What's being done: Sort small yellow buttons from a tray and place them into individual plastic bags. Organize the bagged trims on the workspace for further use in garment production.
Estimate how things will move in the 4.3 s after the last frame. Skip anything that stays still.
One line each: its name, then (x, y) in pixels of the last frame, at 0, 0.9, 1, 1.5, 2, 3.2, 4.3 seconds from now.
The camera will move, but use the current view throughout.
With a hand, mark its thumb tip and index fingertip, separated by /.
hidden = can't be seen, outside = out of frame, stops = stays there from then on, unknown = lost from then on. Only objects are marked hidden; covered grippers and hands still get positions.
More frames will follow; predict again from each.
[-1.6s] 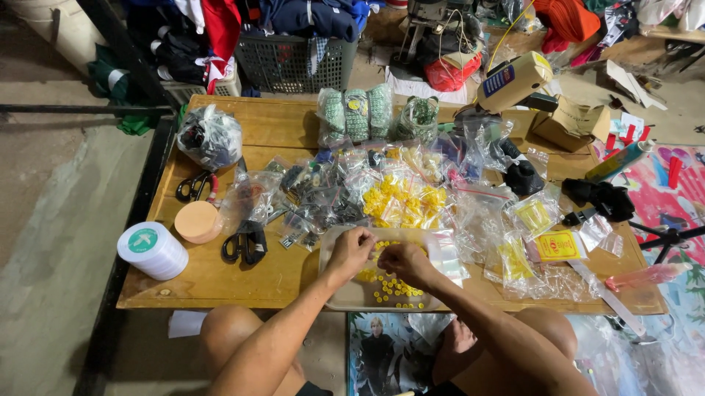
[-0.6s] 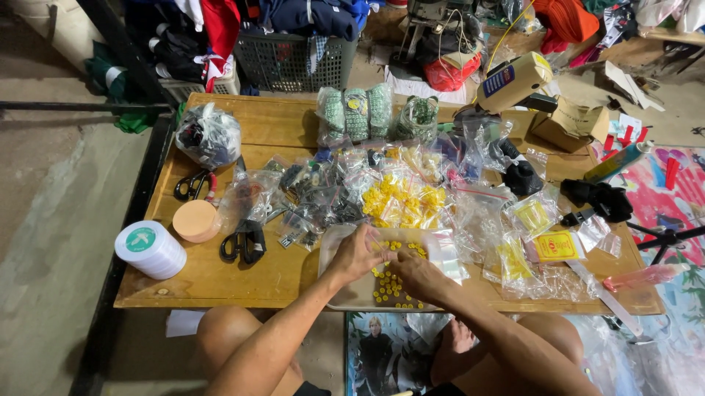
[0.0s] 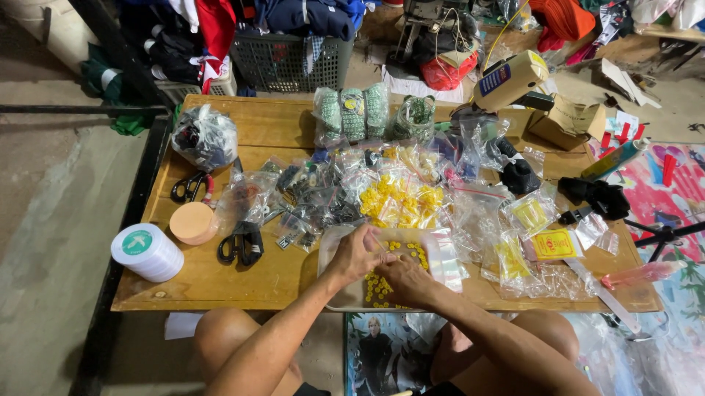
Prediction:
small clear zip bag with yellow buttons: (372, 245) (374, 248) (374, 249) (376, 251) (378, 249) (381, 250) (380, 224)
left hand: (396, 260)/(381, 235) (391, 265)/(383, 239) (390, 263)/(384, 240) (386, 264)/(385, 242) (392, 262)/(385, 241) (386, 242)/(388, 245) (361, 216)/(358, 210)
right hand: (392, 292)/(377, 275) (396, 277)/(391, 277) (393, 277)/(393, 274) (387, 246)/(381, 237) (384, 242)/(388, 239) (379, 248)/(379, 234) (391, 222)/(387, 228)

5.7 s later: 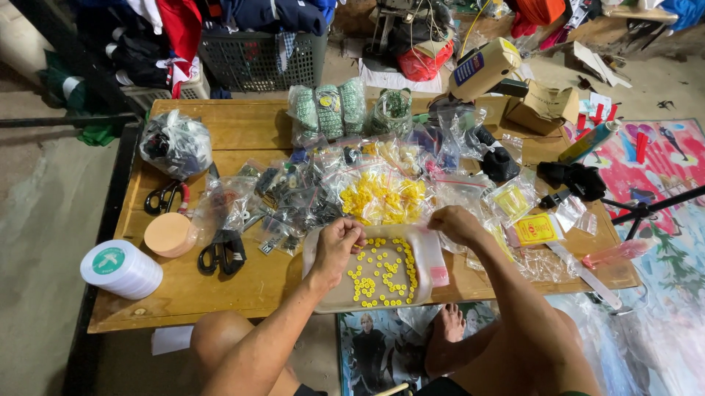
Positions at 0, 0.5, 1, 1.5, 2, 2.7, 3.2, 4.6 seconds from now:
small clear zip bag: (430, 234) (391, 226) (363, 250) (357, 252) (361, 253) (363, 251) stops
left hand: (359, 229)/(363, 227) (376, 232)/(367, 216) (373, 242)/(357, 251) (341, 257)/(331, 256) (362, 235)/(365, 230) (372, 231)/(366, 237) (376, 244)/(362, 244) (370, 249)/(361, 233)
right hand: (429, 227)/(430, 227) (411, 222)/(412, 220) (372, 234)/(373, 234) (370, 237)/(368, 235) (365, 238)/(367, 233) (375, 239)/(375, 230) (370, 245)/(368, 240) (364, 244)/(355, 245)

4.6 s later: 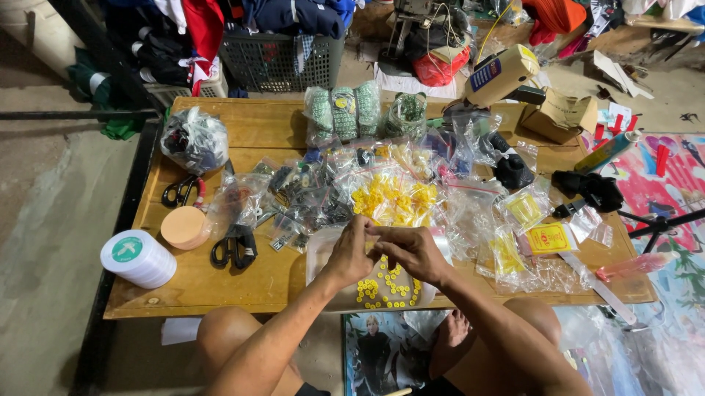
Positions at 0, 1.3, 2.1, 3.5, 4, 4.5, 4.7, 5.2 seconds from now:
small clear zip bag: (372, 246) (367, 248) (339, 275) stops
left hand: (381, 250)/(373, 233) (384, 247)/(380, 236) (359, 241)/(351, 244) (365, 250)/(356, 250) (365, 249)/(356, 250) (364, 250)/(357, 250) (364, 249)/(356, 250) (367, 250)/(358, 244)
right hand: (376, 244)/(367, 245) (379, 241)/(369, 236) (394, 268)/(393, 269) (404, 263)/(405, 256) (401, 260)/(392, 249) (397, 264)/(392, 251) (390, 254)/(381, 248) (374, 282)/(363, 260)

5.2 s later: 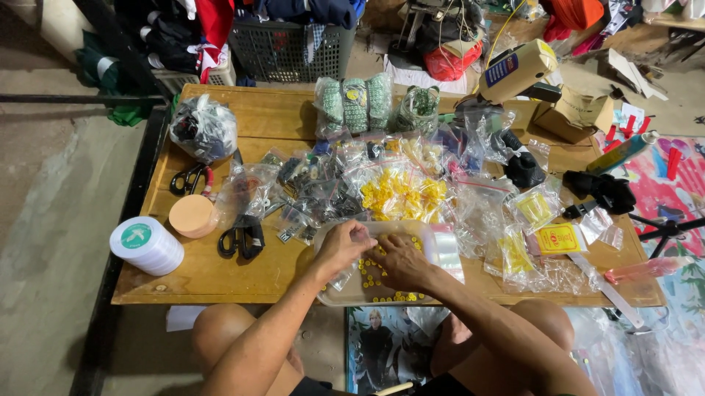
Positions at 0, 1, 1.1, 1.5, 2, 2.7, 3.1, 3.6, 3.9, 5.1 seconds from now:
small clear zip bag: (345, 273) (368, 244) (370, 244) (371, 247) (346, 271) stops
left hand: (375, 244)/(366, 237) (388, 256)/(380, 233) (389, 258)/(381, 236) (394, 261)/(386, 240) (377, 241)/(364, 229) (374, 241)/(363, 227) (373, 240)/(363, 227) (378, 242)/(368, 227) (379, 241)/(368, 227) (383, 245)/(374, 232)
right hand: (381, 276)/(370, 253) (396, 250)/(388, 245) (396, 241)/(388, 235) (382, 247)/(372, 244) (401, 258)/(391, 245) (386, 268)/(387, 266) (397, 267)/(386, 269) (404, 291)/(382, 267) (404, 290)/(380, 282) (392, 267)/(389, 268)

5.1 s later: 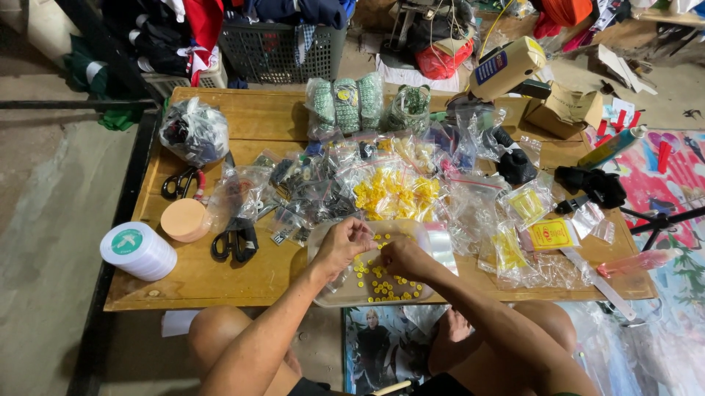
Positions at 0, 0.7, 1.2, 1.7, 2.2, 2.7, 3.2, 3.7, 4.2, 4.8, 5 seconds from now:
small clear zip bag: (343, 273) (376, 249) (351, 268) (341, 274) stops
left hand: (379, 244)/(369, 231) (393, 263)/(384, 244) (378, 249)/(370, 236) (374, 242)/(365, 228) (376, 245)/(369, 231) stops
right hand: (389, 266)/(386, 267) (386, 243)/(379, 238) (395, 249)/(388, 246) (369, 286)/(356, 269) (399, 291)/(382, 257) (394, 289)/(386, 282) (391, 275)/(382, 268) (388, 288)/(375, 281) (388, 276)/(386, 276) (386, 275)/(385, 278) (388, 276)/(385, 272)

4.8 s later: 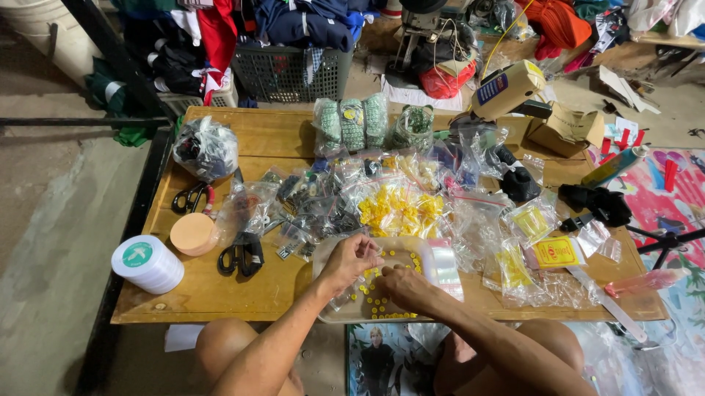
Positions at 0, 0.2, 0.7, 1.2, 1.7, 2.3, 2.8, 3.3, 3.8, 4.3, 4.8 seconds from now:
small clear zip bag: (346, 293) (346, 293) (346, 294) (347, 293) (347, 293) (347, 293) (380, 259) (372, 253) (347, 290) (348, 291) (378, 259)
right hand: (390, 291)/(389, 294) (392, 292)/(389, 288) (395, 288)/(389, 282) (390, 291)/(390, 284) (386, 286)/(391, 285) (390, 282)/(393, 282) (392, 255)/(393, 247) (392, 245)/(389, 240) (391, 284)/(389, 286) (390, 283)/(391, 284) (388, 257)/(381, 254)

